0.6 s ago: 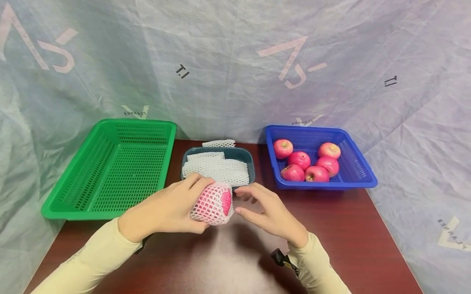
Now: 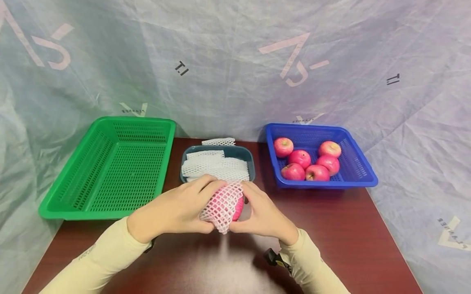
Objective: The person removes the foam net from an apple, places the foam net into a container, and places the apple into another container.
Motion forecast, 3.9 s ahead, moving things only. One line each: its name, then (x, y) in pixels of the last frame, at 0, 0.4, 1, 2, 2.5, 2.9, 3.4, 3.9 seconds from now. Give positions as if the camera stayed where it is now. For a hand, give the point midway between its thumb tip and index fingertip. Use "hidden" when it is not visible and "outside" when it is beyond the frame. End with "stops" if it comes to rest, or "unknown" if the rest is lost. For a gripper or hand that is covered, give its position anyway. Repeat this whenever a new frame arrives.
red apple: (227, 203) (235, 200) (259, 199) (272, 203) (285, 196) (306, 164) (321, 147) (316, 151)
white foam net: (221, 206) (226, 201) (220, 166) (229, 147) stops
left hand: (219, 205) (207, 202) (201, 160) (219, 144) (205, 173) (186, 216) (180, 226) (180, 230)
right hand: (228, 208) (237, 203) (260, 201) (272, 206) (286, 198) (309, 168) (324, 147) (318, 149)

